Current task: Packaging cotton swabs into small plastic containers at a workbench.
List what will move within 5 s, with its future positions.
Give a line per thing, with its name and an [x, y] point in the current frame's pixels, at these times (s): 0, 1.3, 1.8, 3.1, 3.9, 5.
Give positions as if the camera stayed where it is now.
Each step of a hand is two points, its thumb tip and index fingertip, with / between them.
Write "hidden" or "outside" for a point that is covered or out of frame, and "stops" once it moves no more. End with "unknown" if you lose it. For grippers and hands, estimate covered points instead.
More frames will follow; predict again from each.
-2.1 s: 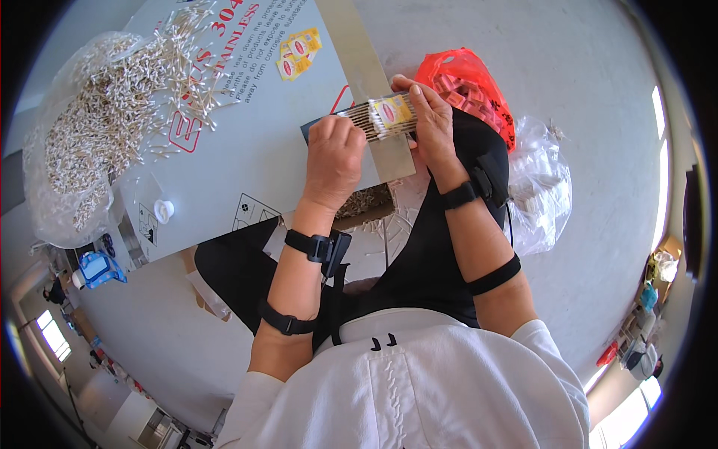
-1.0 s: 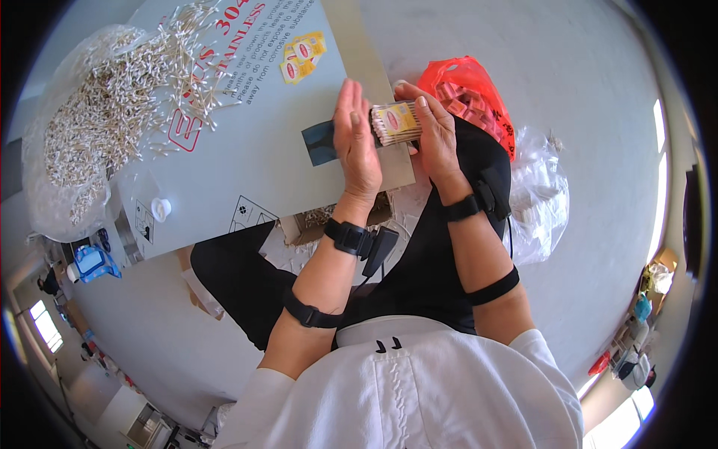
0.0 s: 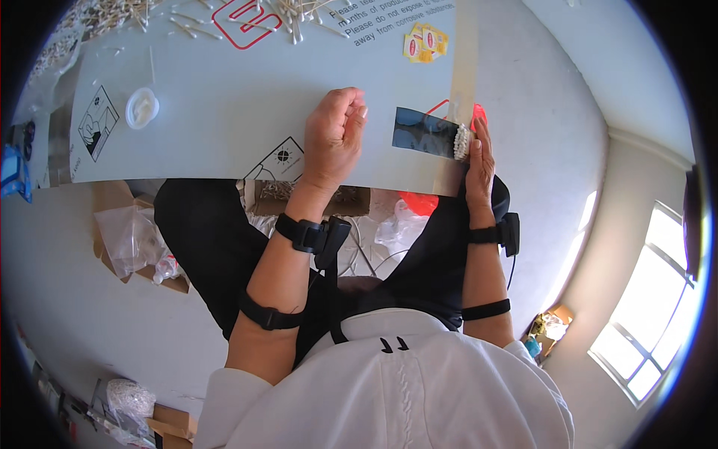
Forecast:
left hand: [362, 105]/[361, 93] [249, 28]/outside outside outside outside outside
right hand: [476, 138]/[476, 118] [336, 73]/[365, 23] [323, 65]/[348, 20] [326, 67]/[348, 29] [327, 62]/[346, 30] outside

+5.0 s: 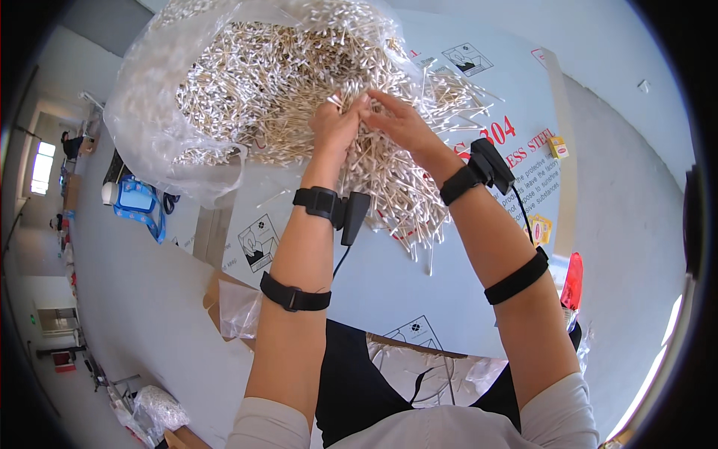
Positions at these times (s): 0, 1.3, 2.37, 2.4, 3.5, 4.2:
heap of loose cotton swabs: [381, 152] [359, 152] [410, 150] [406, 148] [409, 170] [409, 170]
left hand: [359, 99]/[336, 94] [298, 86]/[299, 94] [432, 199]/[397, 164] [424, 191]/[388, 157] [440, 282]/[446, 277] [444, 269]/[445, 263]
right hand: [364, 108]/[369, 90] [370, 74]/[379, 82] [441, 198]/[451, 164] [438, 195]/[446, 163] [478, 305]/[482, 304] [465, 307]/[469, 304]

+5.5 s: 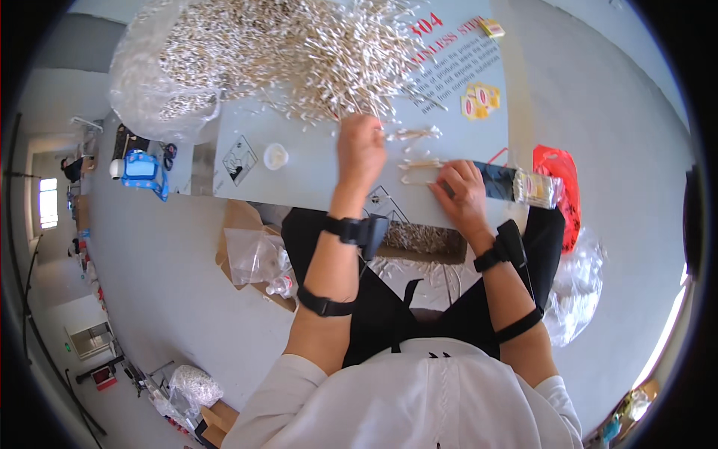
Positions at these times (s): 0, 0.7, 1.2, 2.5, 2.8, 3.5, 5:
row of aligned cotton swabs: [422, 169] [427, 172] [433, 171] [426, 175] [427, 175] [440, 172] [446, 168]
left hand: [387, 142]/[379, 133] [393, 169]/[388, 168] [420, 166]/[421, 162] [416, 131]/[413, 129] [408, 126]/[405, 125] [452, 199]/[446, 154] [420, 136]/[419, 115]
right hand: [437, 188]/[445, 183] [447, 192]/[453, 183] [444, 190]/[446, 187] [442, 195]/[449, 191] [442, 195]/[449, 191] [467, 187]/[472, 181] [464, 147]/[463, 131]

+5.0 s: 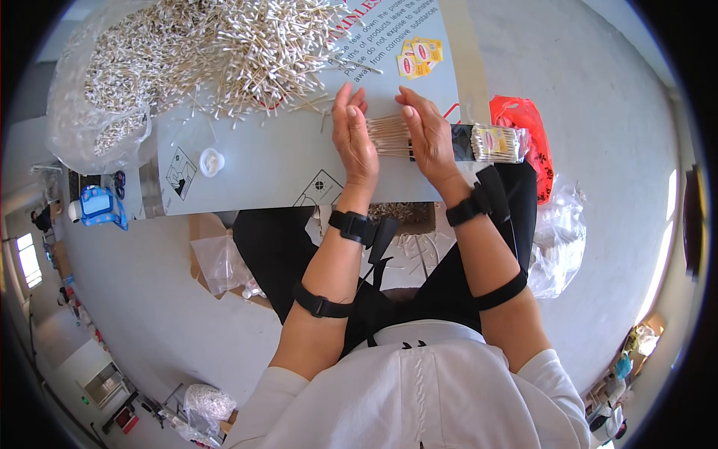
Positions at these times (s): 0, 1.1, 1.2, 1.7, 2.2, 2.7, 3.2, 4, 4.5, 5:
row of aligned cotton swabs: [388, 136] [397, 135] [397, 135] [397, 135] [397, 135] [397, 135] [397, 135] [404, 141] stops
left hand: [351, 106]/[350, 83] [303, 105]/[308, 92] [317, 103]/[327, 93] [351, 172]/[357, 186] [348, 151]/[357, 159] [332, 129]/[331, 110] [346, 123]/[347, 98] [366, 115]/[370, 91] [356, 135]/[340, 107] [362, 133]/[356, 106]
right hand: [405, 108]/[403, 91] [442, 154]/[444, 146] [436, 158]/[437, 154] [407, 168]/[402, 165] [407, 167]/[402, 167] [452, 132]/[443, 113] [446, 111]/[434, 93] [442, 115]/[431, 93] [464, 131]/[453, 112] [440, 140]/[435, 128]

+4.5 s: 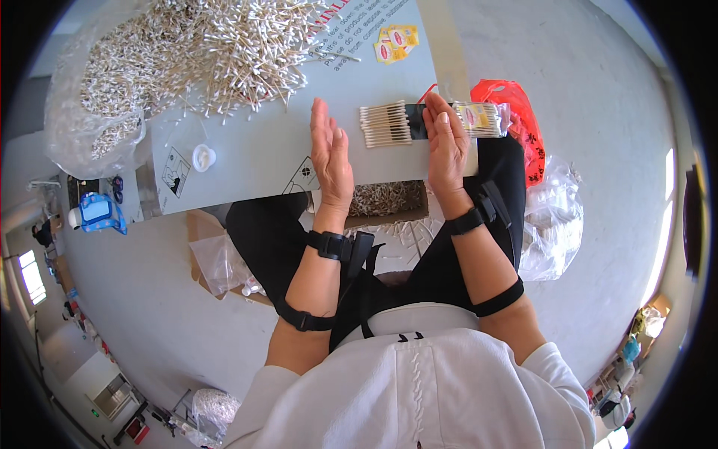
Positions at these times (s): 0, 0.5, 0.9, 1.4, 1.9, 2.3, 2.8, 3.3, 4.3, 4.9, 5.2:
left hand: [336, 121]/[320, 97] [341, 118]/[336, 95] [336, 113]/[334, 91] [348, 102]/[345, 82] [396, 136]/[367, 95] [403, 153]/[373, 106] [355, 112]/[327, 88] [351, 128]/[333, 101] [377, 152]/[350, 112] [375, 159]/[365, 128] [392, 156]/[373, 114]
right hand: [443, 110]/[432, 94] [420, 122]/[415, 110] [419, 113]/[417, 97] [424, 99]/[414, 82] [448, 105]/[433, 91] [453, 113]/[435, 99] [428, 106]/[415, 88] [428, 106]/[417, 92] [415, 142]/[418, 137] [414, 123]/[416, 123] [407, 123]/[408, 124]

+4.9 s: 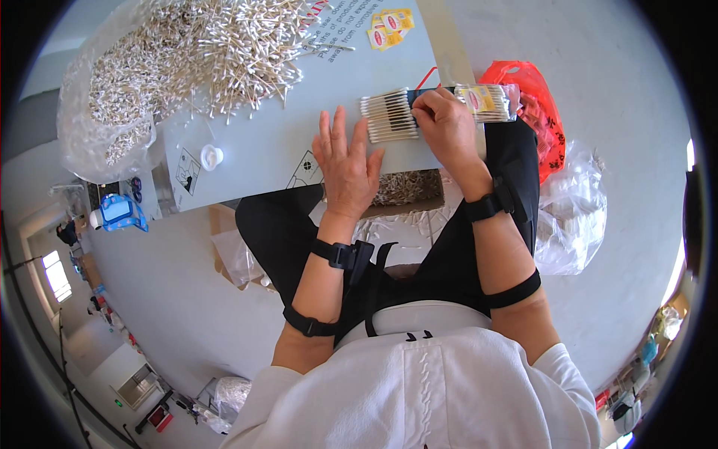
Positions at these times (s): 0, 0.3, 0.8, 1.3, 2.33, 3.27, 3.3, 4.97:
left hand: [378, 149]/[365, 118] [397, 145]/[373, 103] [403, 146]/[375, 103] [353, 132]/[327, 97] [361, 111]/[341, 78] [337, 102]/[335, 76] [333, 103]/[329, 77] unknown
right hand: [417, 110]/[418, 110] [410, 110]/[411, 111] [419, 108]/[420, 104] [431, 177]/[435, 173] [416, 108]/[420, 101] [426, 85]/[416, 68] [430, 86]/[420, 69] [416, 113]/[416, 109]

